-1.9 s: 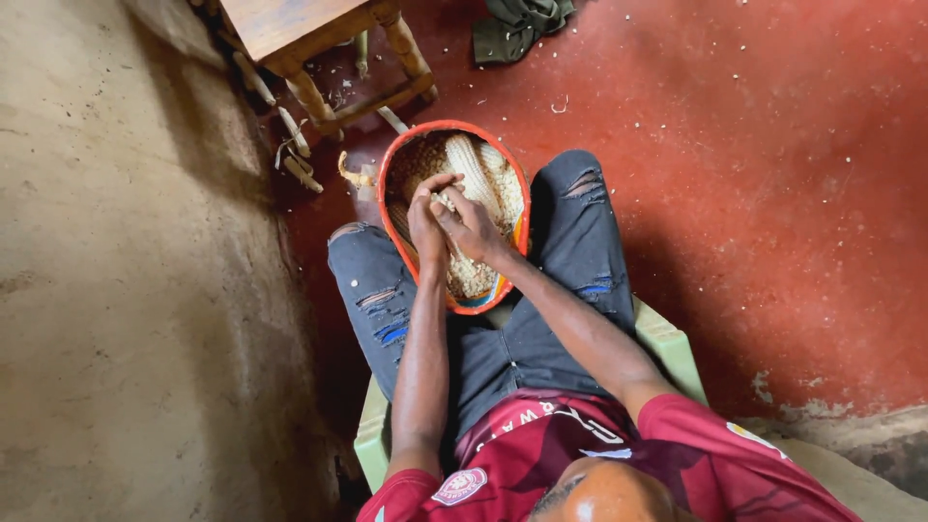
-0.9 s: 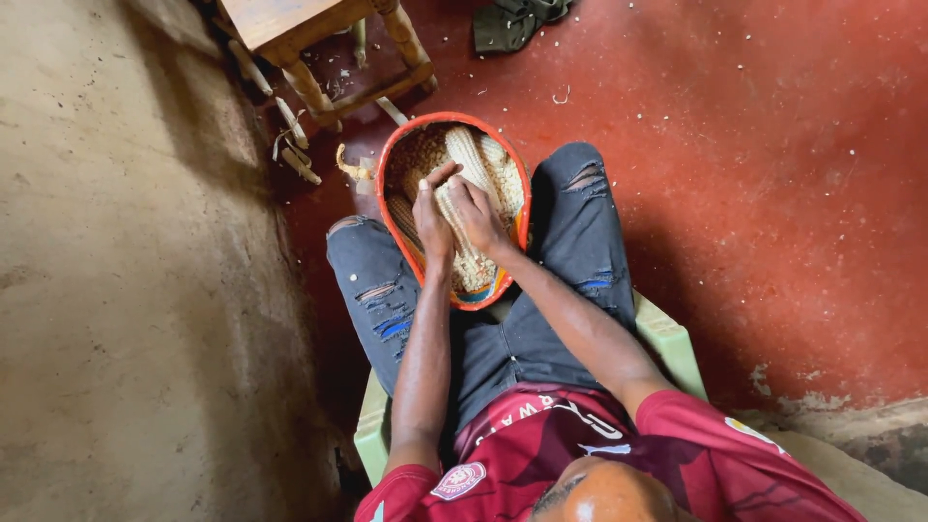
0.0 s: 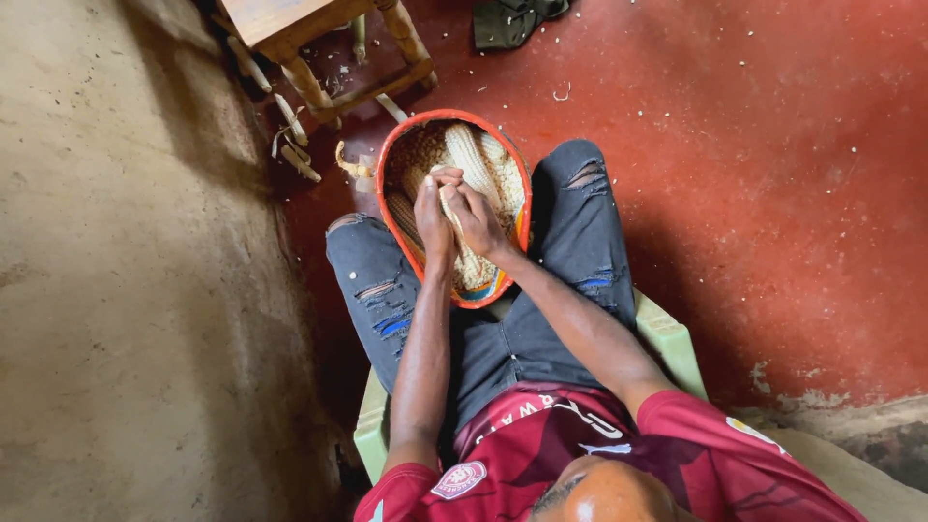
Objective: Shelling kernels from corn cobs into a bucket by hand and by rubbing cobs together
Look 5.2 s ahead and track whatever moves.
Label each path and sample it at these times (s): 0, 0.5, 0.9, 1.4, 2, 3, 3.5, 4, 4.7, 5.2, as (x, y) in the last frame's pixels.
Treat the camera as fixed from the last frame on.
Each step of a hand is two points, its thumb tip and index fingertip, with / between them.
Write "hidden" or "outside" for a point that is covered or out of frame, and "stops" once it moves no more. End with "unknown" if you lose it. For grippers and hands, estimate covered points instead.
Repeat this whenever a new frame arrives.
slender white corn cob: (454, 216) (446, 214) (449, 217) (446, 224) (446, 222) (449, 230) (444, 232) (444, 232) (443, 233) (449, 208)
left hand: (428, 178)/(458, 183) (407, 184)/(440, 190) (408, 185)/(439, 193) (399, 186)/(433, 197) (403, 187)/(433, 199) (398, 188)/(431, 201) (391, 186)/(424, 199) (386, 187)/(420, 200) (383, 186)/(416, 200) (438, 172)/(437, 163)
right hand: (440, 176)/(441, 201) (427, 197)/(425, 197) (443, 187)/(437, 209) (427, 195)/(424, 209) (433, 208)/(441, 222) (443, 206)/(443, 226) (435, 225)/(451, 232) (447, 212)/(445, 229) (457, 216)/(446, 222) (455, 221)/(454, 202)

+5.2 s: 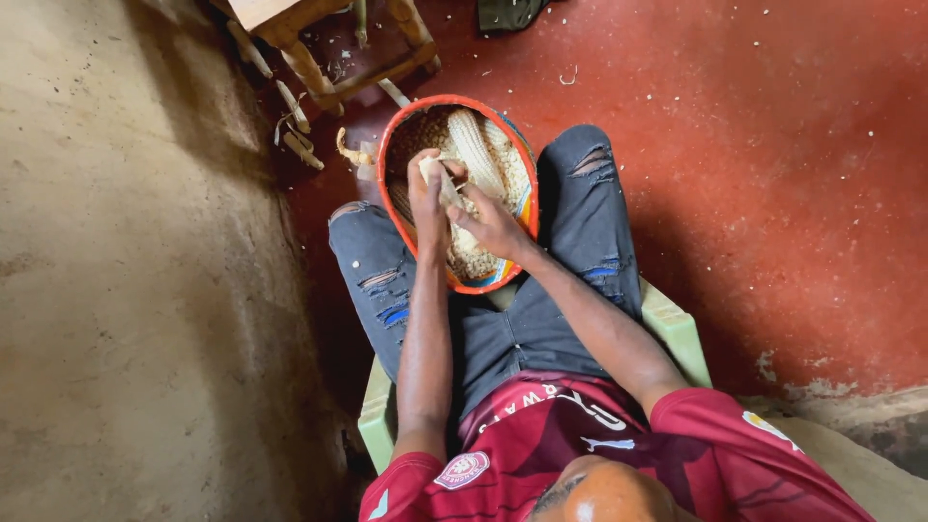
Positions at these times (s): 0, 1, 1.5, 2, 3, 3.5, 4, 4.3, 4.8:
slender white corn cob: (448, 196) (436, 209) (435, 208) (436, 209) (438, 202) (438, 204) (433, 199) stops
left hand: (436, 159)/(435, 150) (393, 171)/(405, 162) (396, 167)/(406, 161) (394, 169)/(406, 162) (399, 167)/(410, 154) (396, 171)/(409, 157) (387, 168)/(402, 148) (385, 169)/(401, 149) (378, 170)/(401, 152)
right hand: (454, 209)/(454, 190) (439, 210)/(433, 197) (434, 213)/(433, 199) (446, 209)/(453, 224) (456, 201)/(452, 216) (461, 200)/(461, 222) (450, 213)/(447, 205) (456, 205)/(450, 214) (456, 206)/(446, 214)

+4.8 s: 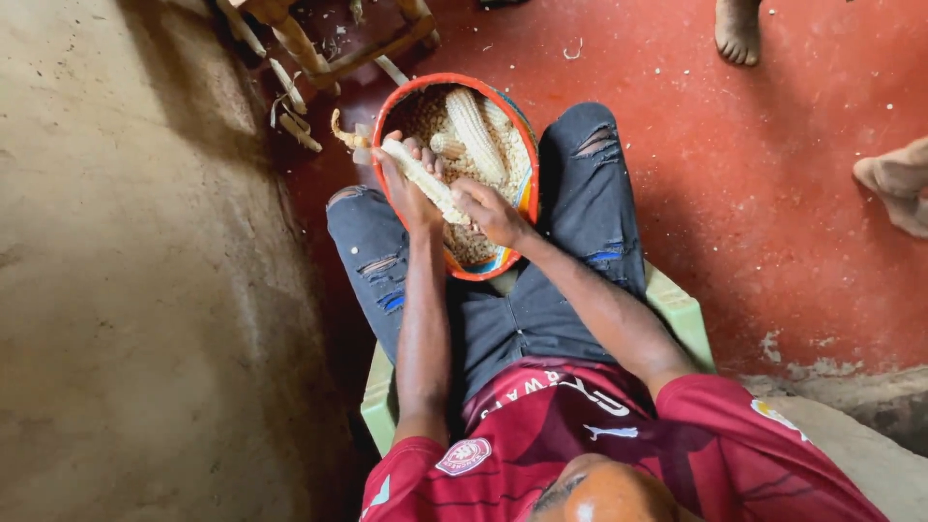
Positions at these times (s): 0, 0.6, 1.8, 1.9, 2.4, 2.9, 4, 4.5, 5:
slender white corn cob: (428, 181) (429, 181) (429, 180) (429, 184) (429, 180) (431, 183) (443, 198) (447, 194) (455, 183)
left hand: (374, 152)/(398, 132) (380, 151)/(403, 137) (378, 151)/(402, 143) (374, 151)/(400, 142) (378, 148)/(400, 137) (384, 148)/(402, 150) (396, 146)/(425, 160) (412, 155)/(437, 140) (433, 159)/(434, 132)
right hand: (456, 188)/(446, 197) (447, 193)/(447, 201) (433, 205)/(444, 184) (444, 205)/(445, 197) (452, 183)/(458, 198) (450, 195)/(464, 206) (443, 179)/(448, 199) (442, 161)/(430, 157) (450, 147)/(444, 172)

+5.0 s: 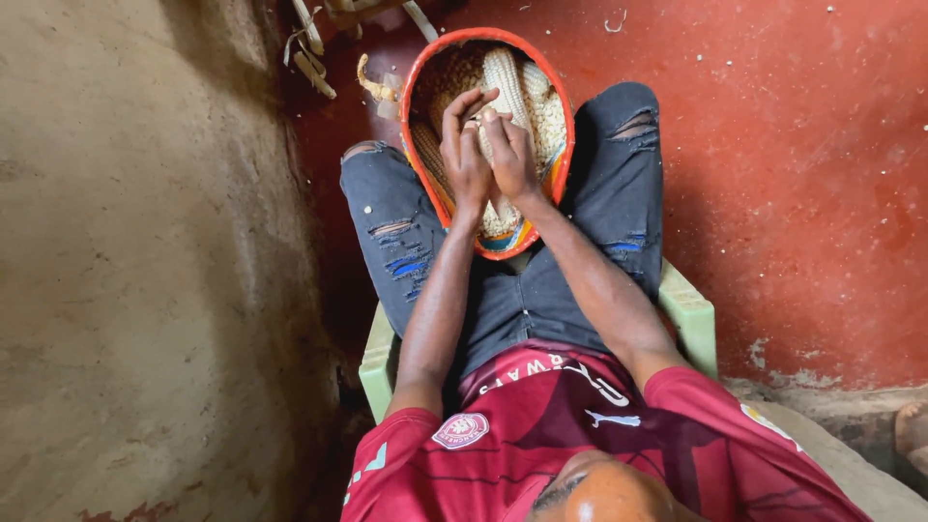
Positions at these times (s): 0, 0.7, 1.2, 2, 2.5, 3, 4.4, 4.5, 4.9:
orange-rimmed woven basket: (487, 142) (487, 142) (487, 142) (483, 122) (485, 121) (476, 122) (518, 94) (522, 93) (500, 114)
slender white corn cob: (489, 154) (461, 164) (497, 143) (724, 92) (676, 25) hidden hidden hidden hidden
left hand: (470, 124)/(476, 94) (398, 117)/(436, 129) (417, 172)/(392, 164) (436, 191)/(415, 174) (437, 189)/(415, 167) (431, 180)/(413, 164) (442, 129)/(440, 105) (439, 123)/(430, 85) (423, 150)/(408, 109)
right hand: (489, 114)/(478, 140) (495, 141)/(481, 143) (517, 169)/(517, 143) (734, 114)/(725, 112) (700, 14)/(682, 28) outside (599, 86)/(599, 86) (612, 72)/(608, 76) (578, 106)/(583, 103)

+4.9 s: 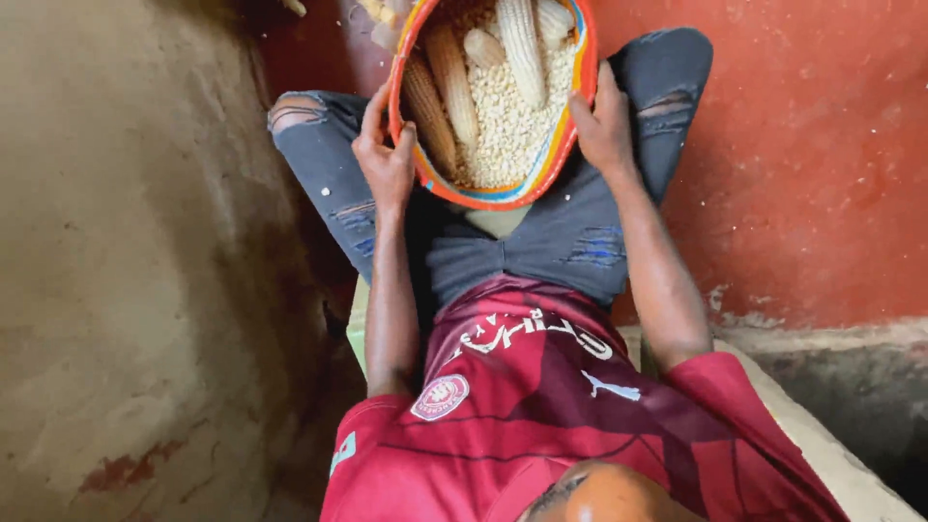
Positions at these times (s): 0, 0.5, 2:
plump corn cob with kernels: (452, 84) (434, 127) (477, 130)
left hand: (408, 128)/(392, 84) (380, 145)/(370, 110) (456, 88)/(482, 98)
right hand: (575, 88)/(581, 83) (427, 114)/(433, 109) (467, 174)/(478, 121)

